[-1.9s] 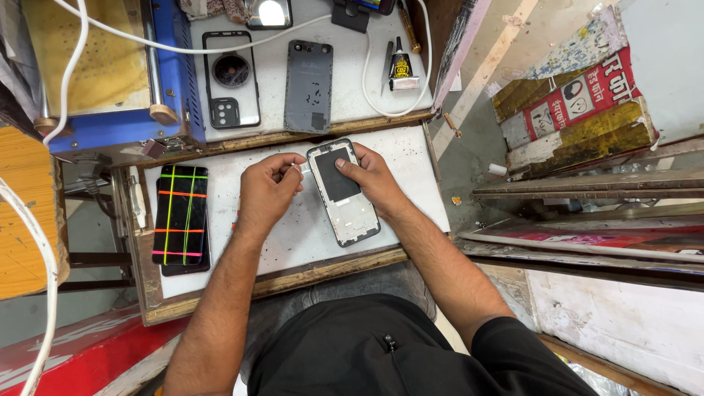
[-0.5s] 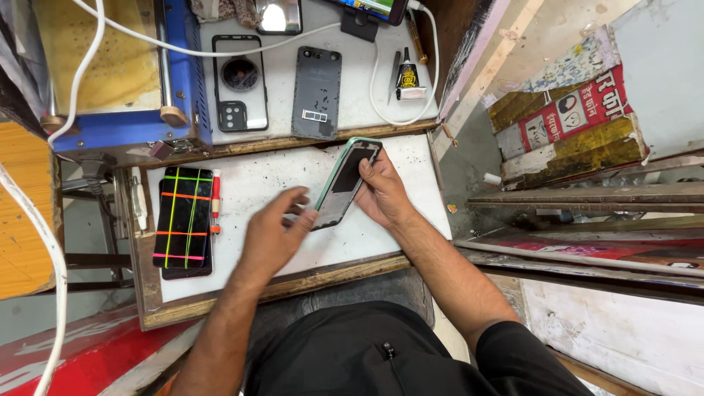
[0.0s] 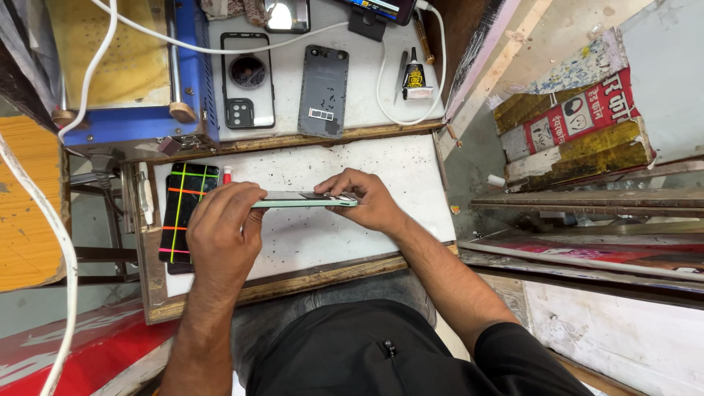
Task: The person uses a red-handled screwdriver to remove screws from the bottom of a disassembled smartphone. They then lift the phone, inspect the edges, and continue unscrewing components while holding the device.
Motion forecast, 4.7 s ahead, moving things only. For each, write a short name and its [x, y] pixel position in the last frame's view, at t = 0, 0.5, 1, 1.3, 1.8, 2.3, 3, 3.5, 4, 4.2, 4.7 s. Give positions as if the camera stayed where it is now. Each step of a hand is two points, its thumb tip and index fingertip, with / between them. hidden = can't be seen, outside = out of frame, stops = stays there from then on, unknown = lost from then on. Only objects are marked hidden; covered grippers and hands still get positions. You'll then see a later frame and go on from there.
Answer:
mint green smartphone body: [303, 200] [298, 188] [284, 190] [285, 190] [290, 194] stops
left hand: [265, 205]/[261, 192] [286, 188]/[251, 161] [293, 188]/[239, 157] [300, 189]/[246, 154] [300, 190]/[248, 155] [303, 188]/[249, 157] [302, 190]/[248, 158] [303, 188]/[248, 159] [305, 188]/[247, 159] [304, 187]/[247, 158] [310, 190]/[250, 159]
right hand: [330, 205]/[335, 196] [325, 203]/[338, 198] [322, 221]/[314, 207] [324, 224]/[317, 206] [332, 233]/[319, 209] [335, 230]/[322, 209] [333, 230]/[323, 210] [333, 228]/[322, 209] [335, 225]/[324, 201] stops

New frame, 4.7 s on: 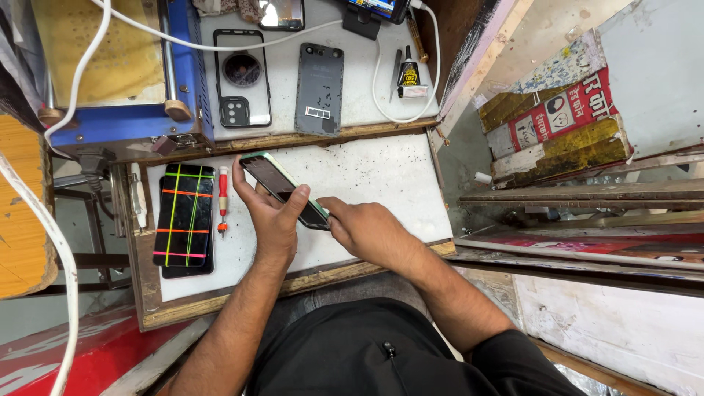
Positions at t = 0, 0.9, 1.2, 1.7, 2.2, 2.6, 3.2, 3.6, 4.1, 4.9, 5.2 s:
mint green smartphone body: [285, 191] [296, 194] [295, 194] [293, 195] [297, 197] [301, 197] [307, 198] [313, 206] [324, 211] [312, 205] [312, 205]
left hand: [304, 190]/[242, 159] [323, 197]/[253, 160] [323, 196]/[252, 160] [326, 197]/[252, 161] [327, 205]/[258, 162] [327, 207]/[263, 159] [329, 217]/[277, 166] [328, 223]/[286, 179] [334, 226]/[306, 190] [321, 217]/[342, 190] [325, 221]/[328, 183]
right hand: [332, 223]/[323, 201] [344, 226]/[333, 205] [344, 225]/[336, 202] [343, 222]/[340, 206] [336, 216]/[332, 202] [337, 216]/[329, 192] [340, 209]/[329, 184] [348, 211]/[335, 195] [366, 217]/[347, 202] [375, 218]/[350, 189] [373, 216]/[355, 190]

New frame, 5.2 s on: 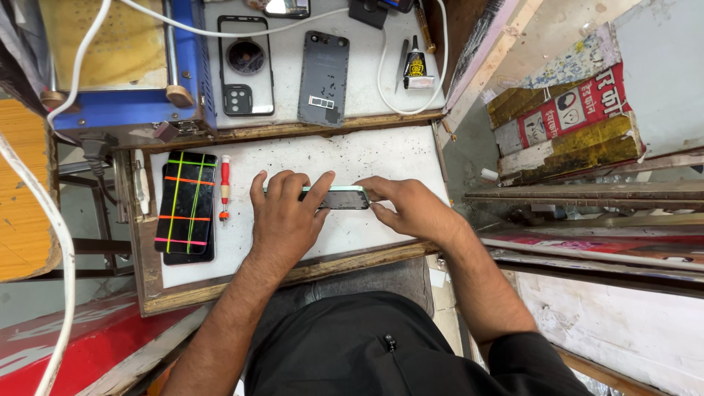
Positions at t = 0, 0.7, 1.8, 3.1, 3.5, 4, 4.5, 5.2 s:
left hand: [327, 213]/[331, 175] [324, 204]/[339, 184] [314, 205]/[342, 195] unknown
right hand: [376, 209]/[358, 182] [377, 207]/[362, 194] [378, 210]/[372, 206] [379, 215]/[345, 200] [376, 221]/[343, 204] [360, 221]/[320, 193] [358, 212]/[335, 197] [352, 213]/[335, 188]

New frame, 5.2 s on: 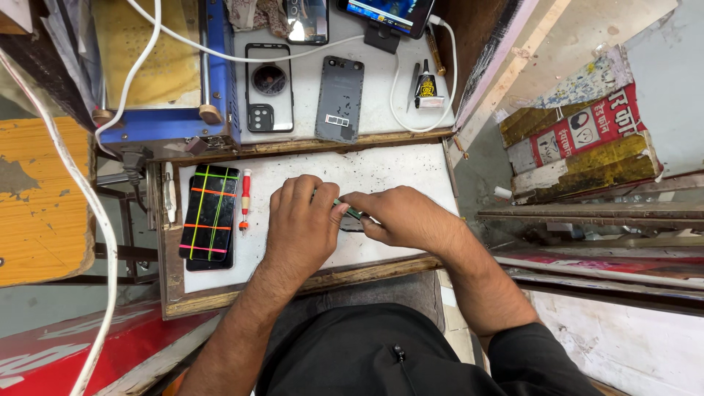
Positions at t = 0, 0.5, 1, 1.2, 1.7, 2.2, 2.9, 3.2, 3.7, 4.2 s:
mint green smartphone body: [333, 209] [341, 204] [354, 203] [354, 202] [329, 203] [331, 211] [341, 211] [346, 209] [350, 214] [321, 216]
left hand: [345, 208]/[336, 194] [368, 258]/[373, 223] [182, 327]/[168, 268] [111, 318]/[62, 251] [354, 231]/[300, 163] [347, 229]/[308, 174] [340, 228]/[336, 187] [344, 228]/[360, 191] [341, 232]/[340, 186] [307, 227]/[335, 198]
right hand: [364, 226]/[349, 202] [372, 221]/[362, 200] [385, 216]/[377, 191] [387, 215]/[378, 191] [358, 223]/[349, 195] [358, 217]/[351, 203] [375, 219]/[357, 203] [386, 218]/[368, 203] [399, 223]/[374, 203] [374, 227]/[361, 214]

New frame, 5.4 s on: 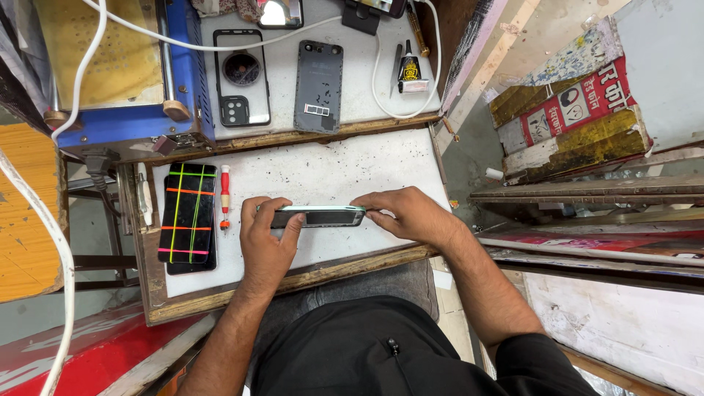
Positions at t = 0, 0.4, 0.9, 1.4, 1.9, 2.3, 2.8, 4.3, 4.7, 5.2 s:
mint green smartphone body: [312, 216] [309, 214] [314, 213] [325, 210] [332, 209] [334, 210] [329, 204] [311, 207] stops
left hand: [303, 217]/[289, 203] [300, 213]/[286, 200] [305, 214]/[297, 197] [326, 209]/[324, 194] [329, 208]/[327, 195] [332, 207]/[339, 190] [338, 209]/[306, 165] [327, 221]/[334, 189] [328, 226]/[333, 193] [328, 225]/[320, 197]
right hand: [369, 219]/[354, 203] [368, 217]/[353, 202] [366, 222]/[352, 211] [373, 223]/[340, 202] [369, 218]/[341, 202] [362, 211]/[347, 200] [360, 209]/[343, 189] [350, 218]/[334, 196] [351, 220]/[333, 193] [343, 219]/[327, 194]

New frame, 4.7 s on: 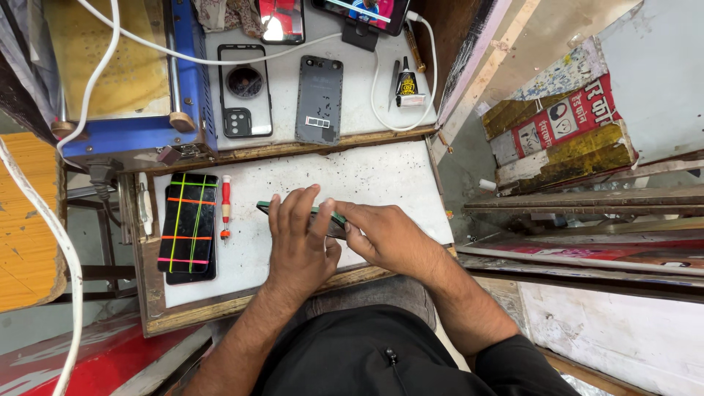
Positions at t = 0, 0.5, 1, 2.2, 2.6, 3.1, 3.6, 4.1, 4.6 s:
left hand: [325, 236]/[332, 204] [326, 235]/[319, 207] [313, 239]/[263, 190] [301, 209]/[262, 177] [307, 215]/[263, 182] [315, 218]/[268, 180] [317, 225]/[271, 183] [323, 228]/[279, 188] [344, 226]/[294, 188]
right hand: [350, 229]/[331, 203] [342, 229]/[325, 205] [344, 231]/[333, 220] [356, 242]/[334, 222] [356, 240]/[339, 221] [355, 240]/[330, 212] [354, 238]/[332, 214] [340, 230]/[323, 205] [322, 221]/[302, 191]

